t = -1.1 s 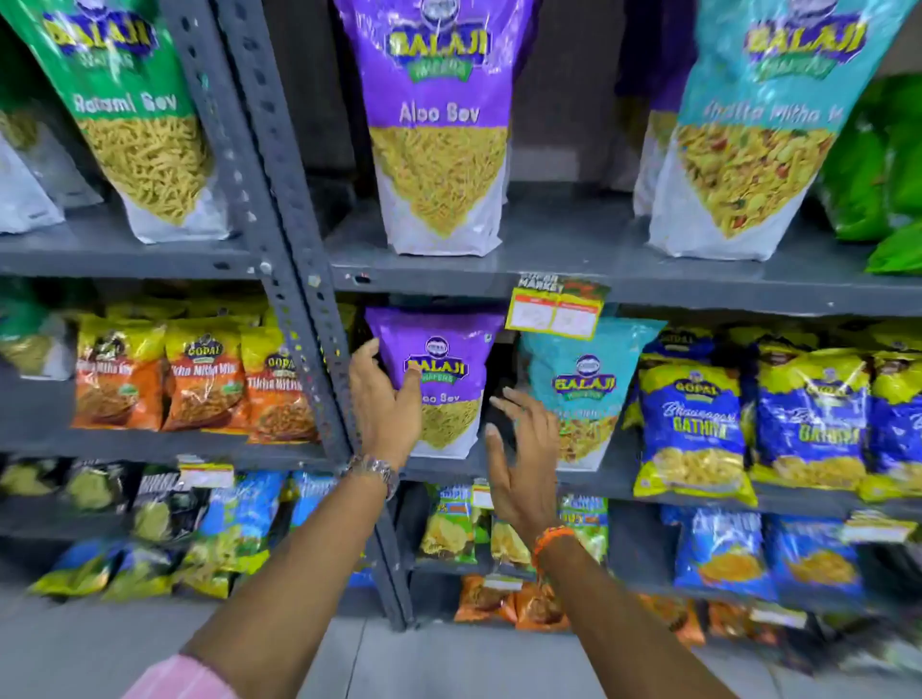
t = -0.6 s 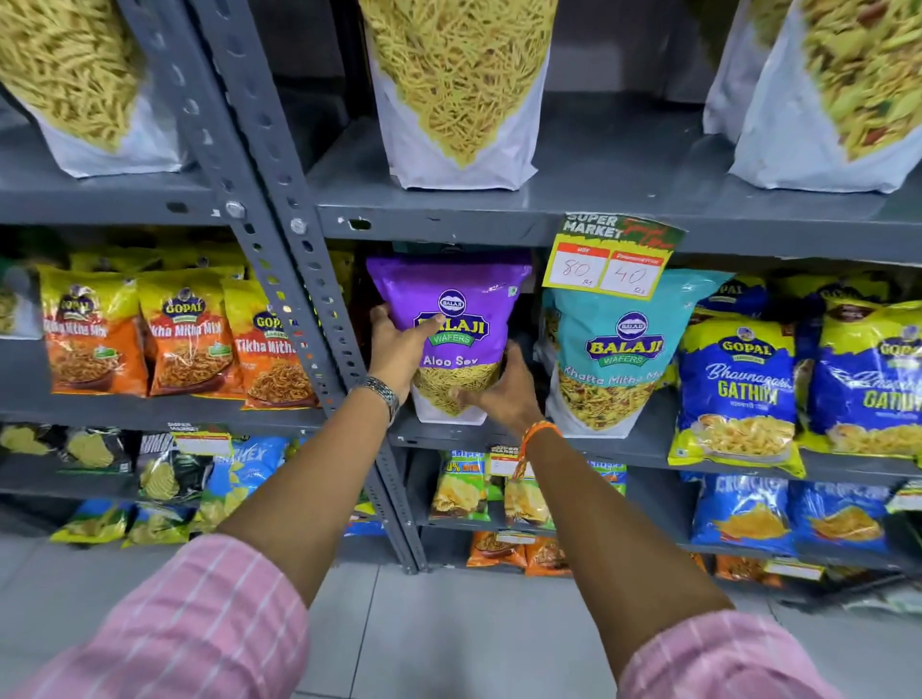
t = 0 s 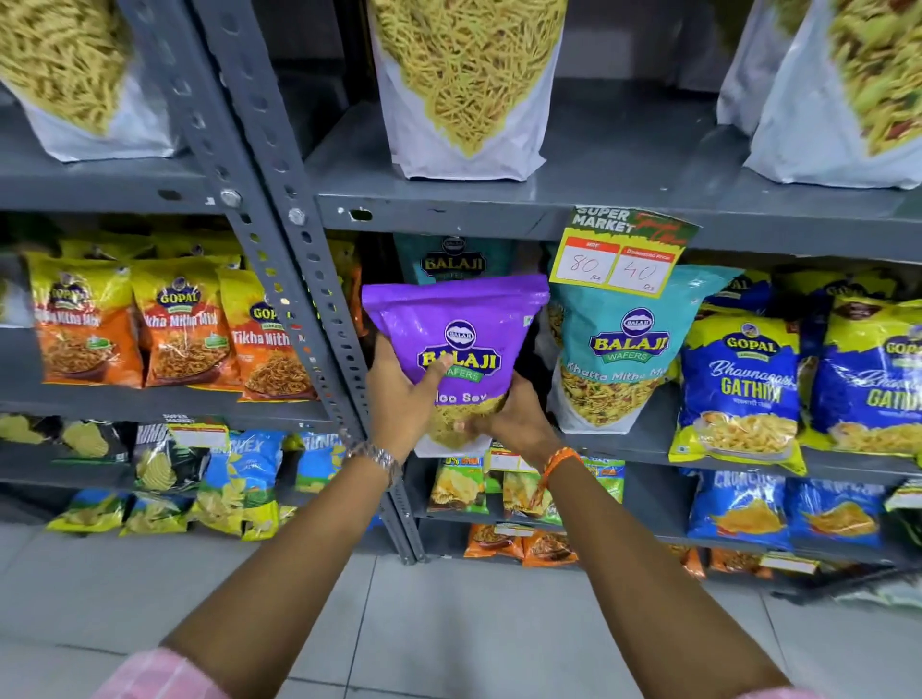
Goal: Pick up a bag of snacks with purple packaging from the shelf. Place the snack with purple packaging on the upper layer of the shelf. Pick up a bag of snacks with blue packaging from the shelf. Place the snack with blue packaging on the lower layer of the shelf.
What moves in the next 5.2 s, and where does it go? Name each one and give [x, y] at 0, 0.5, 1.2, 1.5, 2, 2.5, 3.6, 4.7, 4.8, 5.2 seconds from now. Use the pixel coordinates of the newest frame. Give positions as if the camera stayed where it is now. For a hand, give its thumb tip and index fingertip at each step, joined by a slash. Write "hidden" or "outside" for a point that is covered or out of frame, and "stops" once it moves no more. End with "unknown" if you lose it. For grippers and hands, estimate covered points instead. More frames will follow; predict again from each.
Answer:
purple Balaji Aloo Sev bag: [457, 366] [495, 345] outside outside outside outside stops
teal-blue Balaji Khatta Mitha Mix bag: [857, 65] [857, 65] [857, 65] [857, 65] [857, 65] outside outside [470, 378] [468, 356] [460, 337]
left hand: [446, 356]/[415, 336] [479, 310]/[421, 268] outside outside outside outside/[886, 50] outside [479, 455]/[430, 401] [474, 430]/[426, 381] [454, 403]/[412, 362]
right hand: [462, 436]/[471, 382] [498, 460]/[522, 371] [728, 71]/outside [695, 71]/outside [709, 78]/outside outside outside [481, 376]/[490, 348] [478, 357]/[487, 333] [471, 345]/[481, 323]

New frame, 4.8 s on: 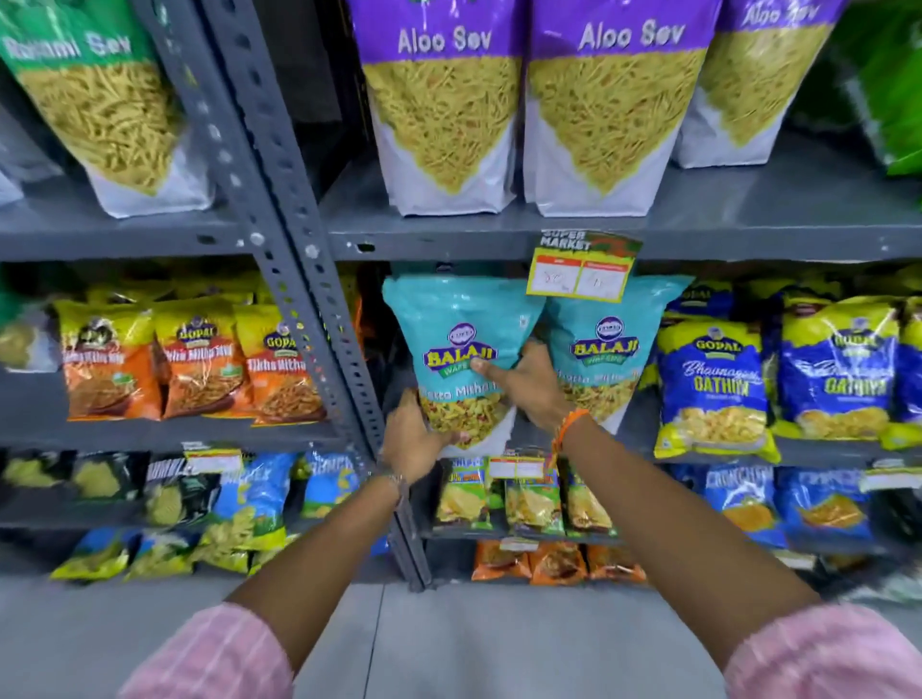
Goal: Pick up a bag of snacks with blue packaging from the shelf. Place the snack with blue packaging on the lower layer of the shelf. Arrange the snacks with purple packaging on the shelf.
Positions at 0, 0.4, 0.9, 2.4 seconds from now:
purple Balaji Aloo Sev bag: [612, 61] [612, 61] [612, 61] [803, 25]
teal-blue Balaji Khatta Mitha Mix bag: [462, 368] [454, 352] stops
left hand: [472, 435]/[426, 394] [453, 414]/[413, 379] [455, 422]/[401, 374] [761, 145]/[697, 71]
right hand: [472, 367]/[478, 345] [465, 359]/[473, 339] [482, 384]/[517, 340] [819, 80]/[852, 18]

